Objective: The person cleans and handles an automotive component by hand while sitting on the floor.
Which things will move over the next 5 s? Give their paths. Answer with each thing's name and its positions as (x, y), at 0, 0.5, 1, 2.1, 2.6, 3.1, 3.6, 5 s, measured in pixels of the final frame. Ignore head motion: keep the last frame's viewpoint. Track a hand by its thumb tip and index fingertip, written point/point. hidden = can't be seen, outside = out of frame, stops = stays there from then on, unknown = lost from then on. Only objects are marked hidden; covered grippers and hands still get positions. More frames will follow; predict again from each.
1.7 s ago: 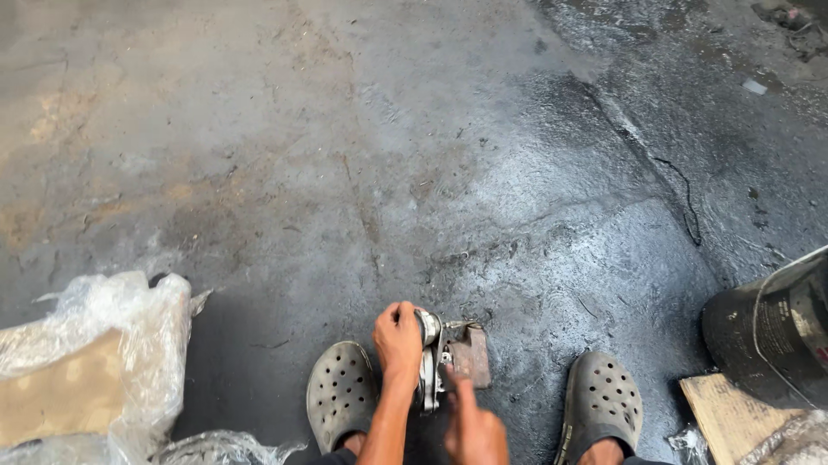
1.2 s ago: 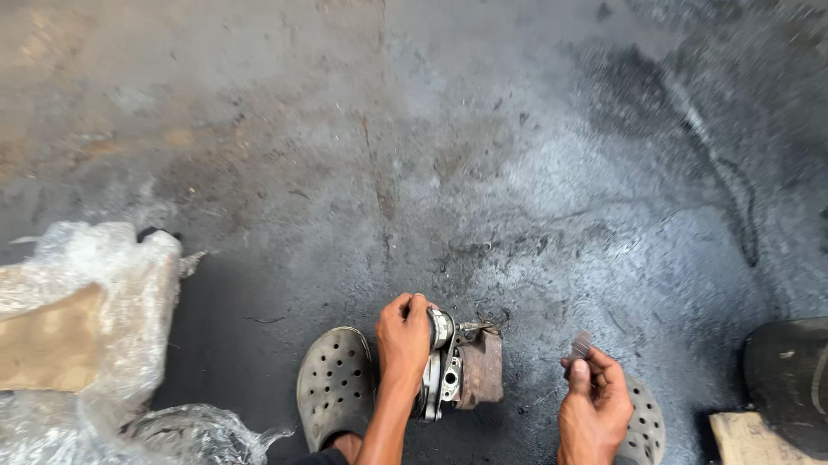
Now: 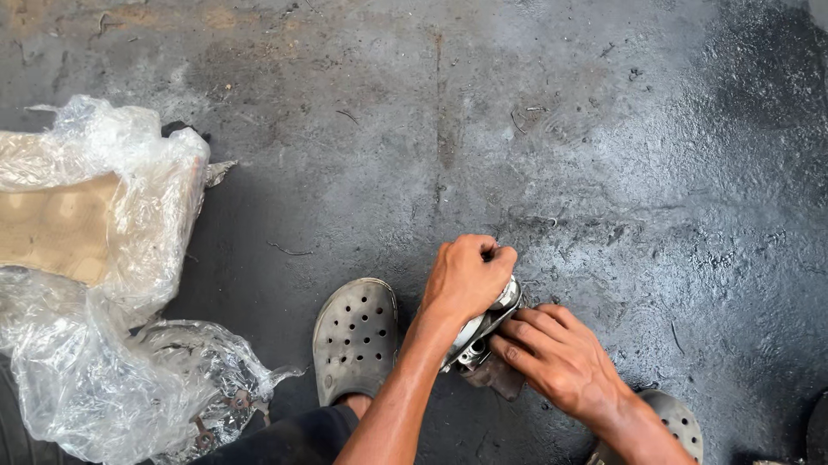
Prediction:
metal turbocharger with rusty housing: (479, 338) (473, 336) (476, 334) (471, 319) stops
left hand: (508, 249)/(495, 263) (505, 244)/(491, 260) (503, 244)/(488, 261) (527, 243)/(504, 260) stops
right hand: (514, 364)/(491, 337) (529, 360)/(500, 340) (558, 344)/(524, 320) (505, 317)/(501, 306) (511, 324)/(501, 307) (517, 333)/(500, 309) (516, 328)/(499, 307) (497, 332)/(488, 312)

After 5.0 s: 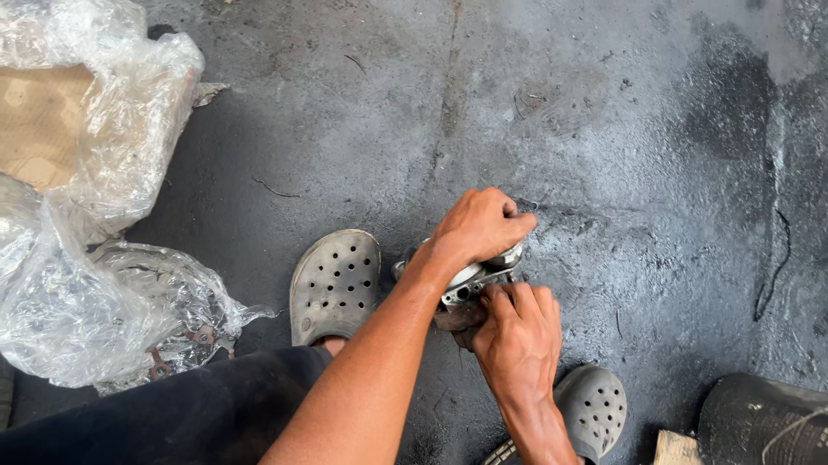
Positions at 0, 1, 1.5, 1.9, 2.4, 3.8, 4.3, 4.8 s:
metal turbocharger with rusty housing: (466, 285) (464, 274) (471, 285) (485, 293) stops
small flat metal scraper blade: hidden hidden (500, 338) (458, 358) hidden hidden hidden hidden
left hand: (529, 221)/(501, 236) (531, 217)/(505, 235) (531, 213)/(511, 228) (498, 212)/(489, 225) stops
right hand: (496, 305)/(491, 285) (480, 304)/(476, 288) (526, 315)/(523, 318) (480, 336)/(479, 346) (476, 335)/(479, 343) (479, 330)/(485, 338) stops

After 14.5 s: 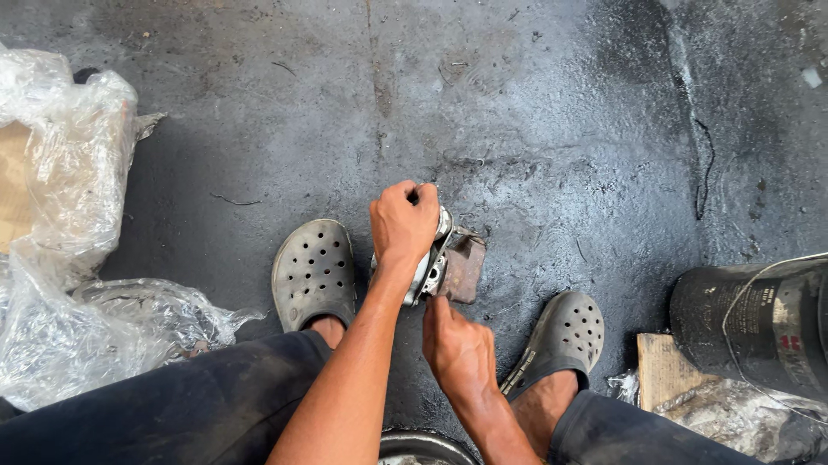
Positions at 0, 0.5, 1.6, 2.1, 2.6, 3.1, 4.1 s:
small flat metal scraper blade: hidden hidden (432, 295) (448, 328) (439, 291) (444, 280) (444, 282)
right hand: (435, 306)/(440, 314) (435, 305)/(440, 310) (432, 300)/(436, 309) (443, 304)/(449, 302) (437, 290)/(459, 281) (439, 281)/(453, 268) (444, 280)/(461, 264)

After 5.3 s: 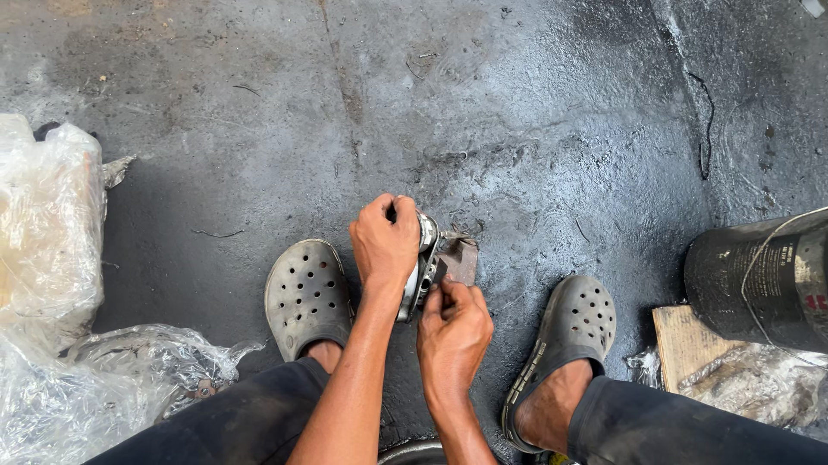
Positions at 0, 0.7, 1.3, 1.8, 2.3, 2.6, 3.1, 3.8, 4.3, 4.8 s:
metal turbocharger with rusty housing: (426, 265) (428, 264) (431, 266) (421, 276) (431, 280) (437, 284) (429, 278) (417, 268) stops
small flat metal scraper blade: (439, 275) (443, 282) (463, 276) (491, 257) (476, 277) (466, 277) (447, 279) hidden hidden hidden
left hand: (400, 196)/(397, 218) (403, 192)/(400, 214) (406, 191)/(400, 212) (402, 192)/(398, 205) (439, 194)/(427, 206) (446, 190)/(435, 213) (466, 184)/(443, 214) stops
right hand: (437, 289)/(443, 282) (437, 285)/(445, 275) (468, 279)/(472, 274) (491, 260)/(494, 252) (486, 278)/(477, 270) (478, 288)/(457, 280) (477, 279)/(460, 264) (452, 278)/(439, 255) (445, 276)/(433, 258) (438, 291)/(426, 266)

